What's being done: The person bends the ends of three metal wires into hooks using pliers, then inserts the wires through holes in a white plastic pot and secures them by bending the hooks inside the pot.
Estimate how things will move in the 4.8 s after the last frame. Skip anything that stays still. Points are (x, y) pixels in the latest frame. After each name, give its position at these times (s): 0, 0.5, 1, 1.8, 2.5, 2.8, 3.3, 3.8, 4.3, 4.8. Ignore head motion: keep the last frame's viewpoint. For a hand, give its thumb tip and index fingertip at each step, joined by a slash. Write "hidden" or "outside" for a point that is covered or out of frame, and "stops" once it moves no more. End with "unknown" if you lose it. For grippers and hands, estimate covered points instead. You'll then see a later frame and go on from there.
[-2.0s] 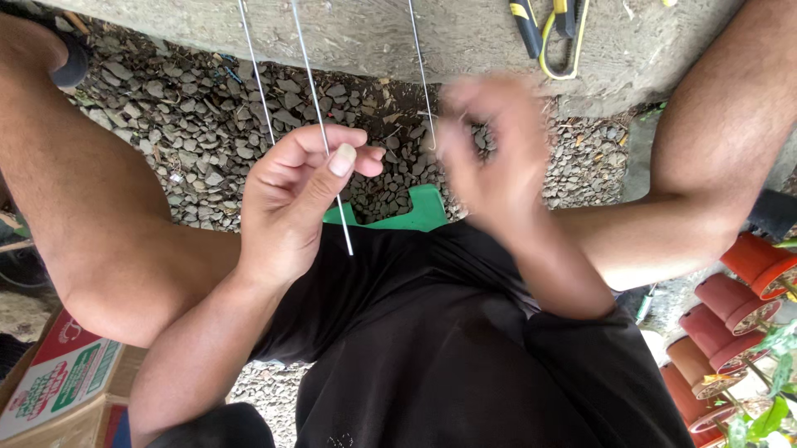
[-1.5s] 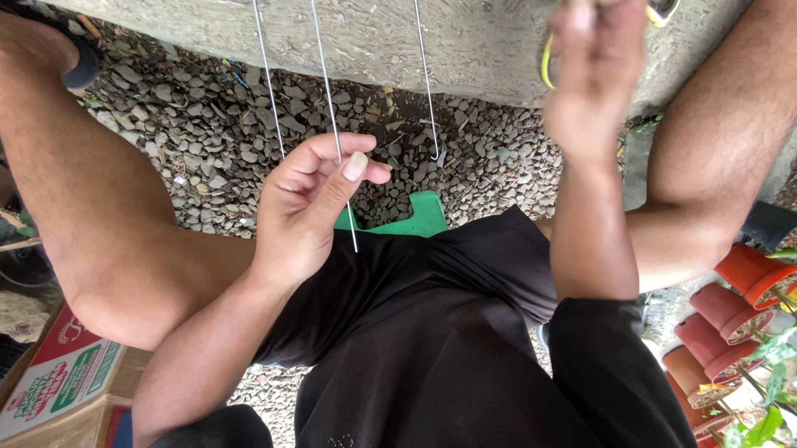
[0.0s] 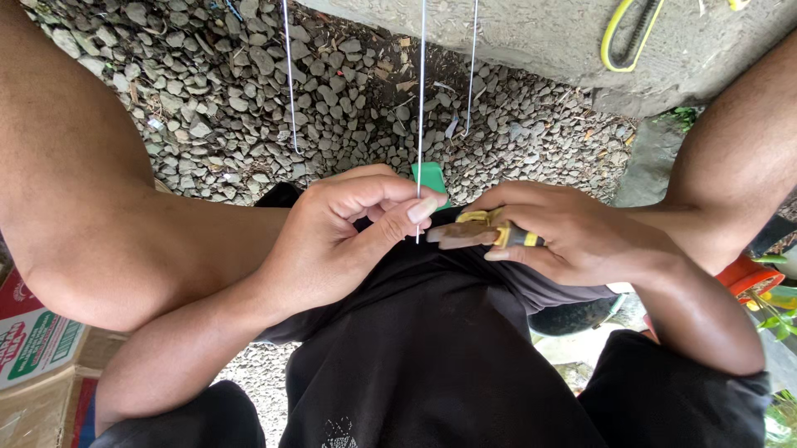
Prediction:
three-strand metal wire hanger: (421, 112) (425, 122) (419, 123) (418, 121) (417, 120) (416, 119) (419, 117) (387, 124) (387, 119) (393, 122)
yellow and black pliers: (496, 230) (492, 230) (489, 231) (485, 232) (486, 233) (485, 225) (490, 216) (478, 246) (466, 248) (470, 247)
left hand: (420, 215)/(437, 202) (422, 220)/(437, 212) (420, 221)/(432, 215) (418, 224)/(430, 217) (419, 217)/(427, 216) (417, 218)/(423, 221) (418, 223)/(424, 227) (394, 220)/(403, 215) (386, 225)/(394, 216) (387, 229)/(398, 219)
right hand: (495, 262)/(484, 234) (492, 262)/(479, 227) (492, 264)/(486, 227) (500, 257)/(491, 226) (481, 255)/(501, 225) (494, 222)/(516, 217) (499, 188)/(518, 197) (481, 275)/(485, 272) (474, 268)/(482, 279) (479, 268)/(494, 279)

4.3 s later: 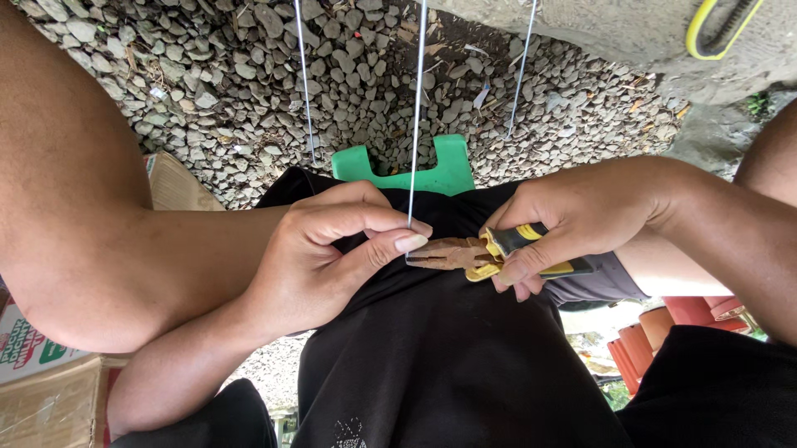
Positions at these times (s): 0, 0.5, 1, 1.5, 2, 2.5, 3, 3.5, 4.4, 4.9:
three-strand metal wire hanger: (417, 118) (424, 123) (429, 121) (451, 117) (453, 117) (453, 117) (433, 118) (422, 121) (371, 101) (399, 62)
yellow and black pliers: (494, 254) (499, 256) (499, 255) (507, 247) (509, 253) (503, 251) (491, 243) (491, 232) (730, 151) hidden
left hand: (411, 242)/(420, 232) (412, 248)/(425, 238) (416, 252)/(429, 243) (423, 253)/(438, 244) (425, 261)/(442, 250) (424, 258)/(428, 260) (420, 252)/(415, 257) (416, 244)/(410, 250) (380, 226)/(398, 215) (423, 209)/(446, 196)
right hand: (502, 281)/(508, 286) (510, 286)/(523, 291) (511, 282)/(526, 285) (517, 277)/(504, 267) (522, 282)/(535, 284) (507, 285)/(538, 279) (489, 280)/(483, 260) (500, 246)/(498, 219) (674, 164)/(625, 133) outside

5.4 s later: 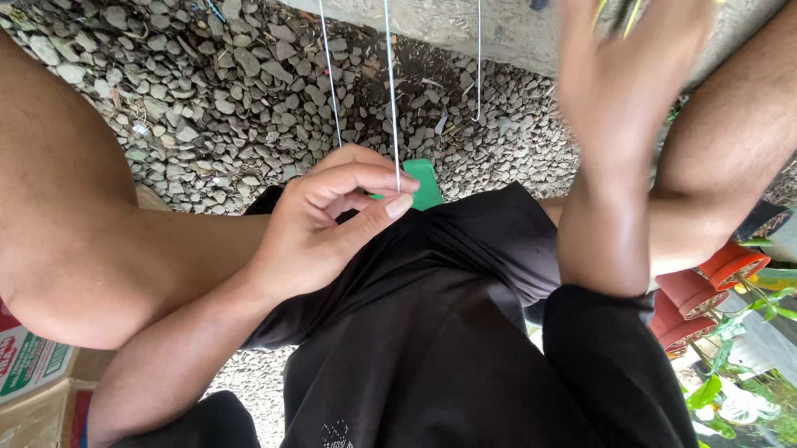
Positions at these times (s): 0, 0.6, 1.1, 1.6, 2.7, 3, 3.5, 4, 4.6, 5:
three-strand metal wire hanger: (392, 93) (422, 77) (361, 24) (272, 142) hidden hidden hidden hidden outside outside
white plastic pot: hidden hidden hidden hidden (112, 342) (105, 338) (106, 338) (91, 354) (46, 444) (210, 412)
left hand: (409, 199)/(422, 181) (371, 137)/(438, 130) (407, 125)/(412, 95) (261, 263)/(187, 214) outside outside outside outside outside outside
right hand: outside (436, 130)/(441, 134) (385, 111)/(385, 108) (352, 85)/(355, 74) (283, 66)/(306, 56) (254, 62)/(284, 51) (262, 57)/(289, 47) (285, 58)/(307, 43) (393, 86)/(403, 76) (399, 103)/(390, 83)

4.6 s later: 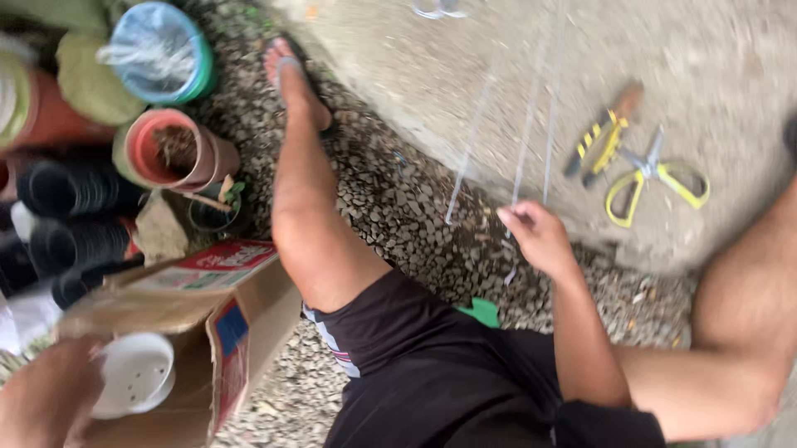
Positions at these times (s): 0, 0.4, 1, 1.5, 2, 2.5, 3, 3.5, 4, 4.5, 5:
three-strand metal wire hanger: (533, 106) (538, 137) (549, 126) stops
white plastic pot: (132, 373) (370, 269) (533, 235) (524, 210) (512, 220) (530, 222) (528, 242) (519, 236) (518, 237) (494, 205) (467, 253)
left hand: (106, 352)/(113, 328) (314, 245)/(328, 242) (505, 236)/(504, 229) (497, 258)/(513, 175) (493, 256)/(493, 235) (492, 250)/(492, 237) (481, 248)/(481, 249) (474, 254)/(476, 248) (470, 245)/(473, 241) (466, 220)/(468, 210) (461, 250)/(462, 249)
right hand: (497, 206)/(501, 209) (501, 204)/(497, 200) (557, 276)/(569, 201) (508, 264)/(553, 199) (512, 267)/(537, 215) (498, 239)/(559, 240) (498, 257)/(532, 282) (482, 284)/(547, 258) (481, 269)/(562, 247) (501, 263)/(552, 226) (518, 258)/(518, 246)

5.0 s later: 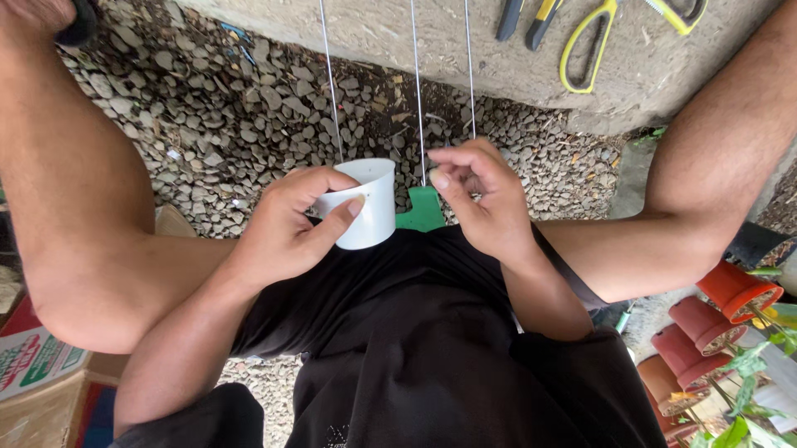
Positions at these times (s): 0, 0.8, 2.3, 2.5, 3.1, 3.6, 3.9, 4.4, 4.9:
three-strand metal wire hanger: (417, 81) (448, 104) (415, 111) (411, 112) (418, 115) (388, 116) (473, 95) (409, 131) (387, 151)
white plastic pot: (364, 204) (409, 222) (399, 229) (398, 229) (398, 234) (405, 240) (388, 246) (369, 271) (359, 274)
left hand: (354, 204)/(355, 199) (404, 226)/(405, 221) (426, 245)/(417, 221) (423, 246)/(417, 220) (420, 245)/(411, 234) (404, 253)/(398, 237) (372, 237)/(367, 235) (285, 249)/(323, 248) (259, 230)/(314, 252)
right hand: (436, 178)/(433, 160) (443, 203)/(433, 189) (410, 210)/(402, 195) (407, 212)/(399, 198) (408, 217)/(398, 203) (470, 127)/(473, 94) (464, 154)/(455, 136) (421, 239)/(416, 231) (399, 263)/(389, 250)

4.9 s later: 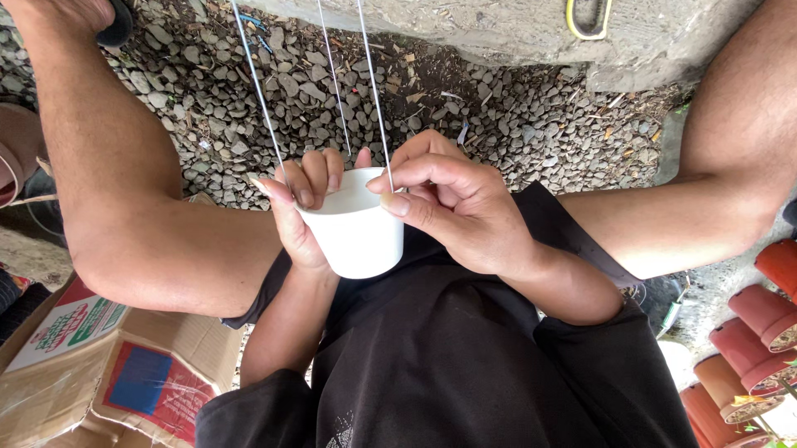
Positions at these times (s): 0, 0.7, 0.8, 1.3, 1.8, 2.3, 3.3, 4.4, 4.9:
three-strand metal wire hanger: (375, 90) (371, 86) (372, 86) (376, 94) (385, 88) (384, 94) (399, 117) (352, 109) (326, 99)
left hand: (252, 176)/(310, 204) (242, 172)/(302, 205) (241, 173)/(303, 203) (249, 185)/(309, 210) (252, 182)/(311, 213) (262, 179)/(318, 211) (287, 189)/(324, 219) (368, 227)/(331, 173) (349, 232)/(324, 174)
right hand: (390, 205)/(379, 191) (390, 207)/(375, 192) (390, 207)/(375, 192) (394, 209)/(375, 201) (402, 210)/(376, 197) (405, 206)/(383, 199) (408, 216)/(393, 211) (399, 200)/(388, 180) (321, 126)/(302, 113)

